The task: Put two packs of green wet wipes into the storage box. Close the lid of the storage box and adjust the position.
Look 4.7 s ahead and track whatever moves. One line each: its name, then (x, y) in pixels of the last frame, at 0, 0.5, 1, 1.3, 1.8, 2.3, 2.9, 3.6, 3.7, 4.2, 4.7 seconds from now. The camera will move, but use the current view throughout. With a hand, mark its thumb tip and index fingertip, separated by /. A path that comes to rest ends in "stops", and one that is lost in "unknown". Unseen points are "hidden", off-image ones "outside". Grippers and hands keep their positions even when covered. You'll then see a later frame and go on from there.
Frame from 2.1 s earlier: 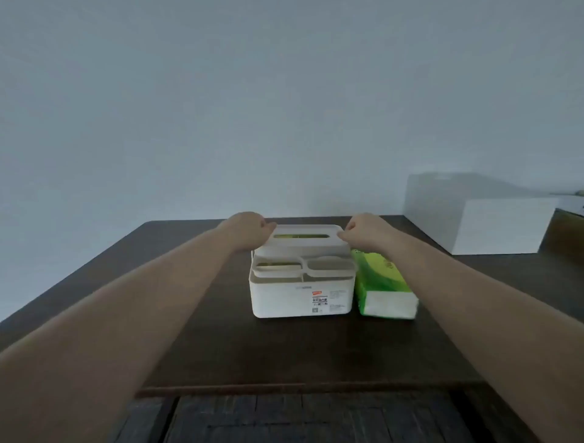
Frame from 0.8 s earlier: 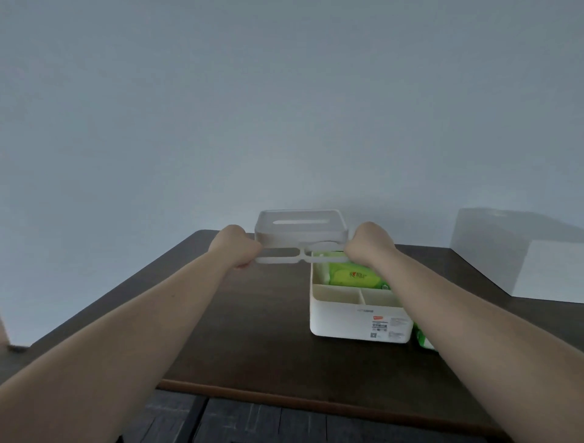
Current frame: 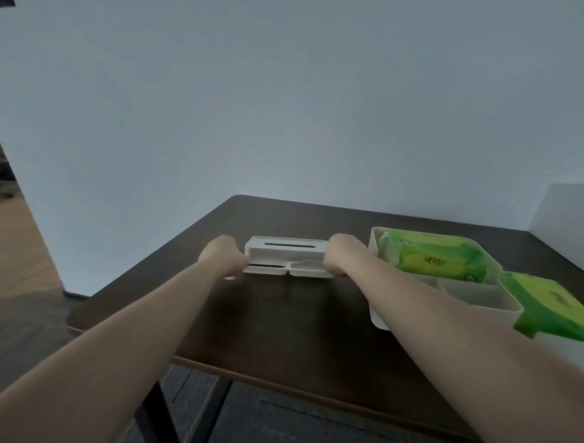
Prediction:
white slotted box lid: (287, 255) (301, 262) (403, 282) (403, 282) (403, 282) (403, 282) (403, 282) (403, 282) (403, 282) (403, 282) (294, 243)
green wet wipes pack: (433, 256) (433, 256) (433, 256) (433, 256) (460, 247) (433, 206) (381, 220) (376, 231) stops
green wet wipes pack: (546, 309) (546, 309) (546, 309) (546, 309) (557, 331) (544, 241) (458, 242) (457, 258) (450, 252) stops
left hand: (237, 258)/(235, 269) (243, 253)/(242, 257) (365, 224)/(354, 230) (417, 237)/(374, 231) (406, 222)/(407, 216) (381, 195)/(390, 194) (359, 235)/(359, 226) (337, 226)/(337, 231) (327, 224)/(327, 230) (260, 232)/(253, 237) (247, 251)/(244, 249)
right hand: (341, 267)/(340, 269) (346, 262)/(348, 265) (475, 228)/(468, 224) (504, 270)/(533, 263) (509, 305)/(519, 268) (514, 239)/(533, 203) (448, 260)/(412, 214) (423, 241)/(406, 228) (414, 218)/(404, 217) (336, 233)/(339, 236) (324, 248)/(326, 246)

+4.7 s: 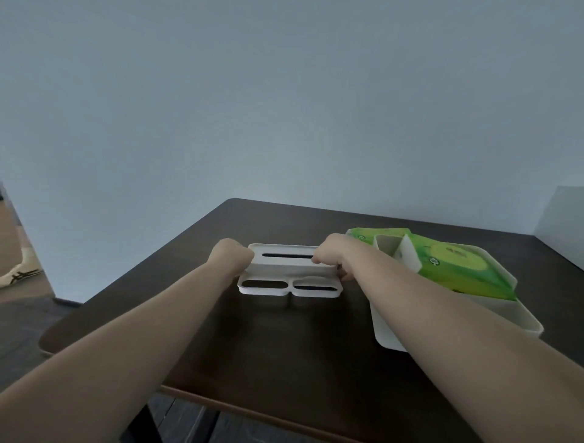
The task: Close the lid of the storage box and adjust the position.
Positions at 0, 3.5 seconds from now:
white slotted box lid: (290, 269) (546, 302)
left hand: (241, 260)/(238, 258) (387, 246)/(373, 244)
right hand: (324, 257)/(326, 255) (486, 250)/(475, 261)

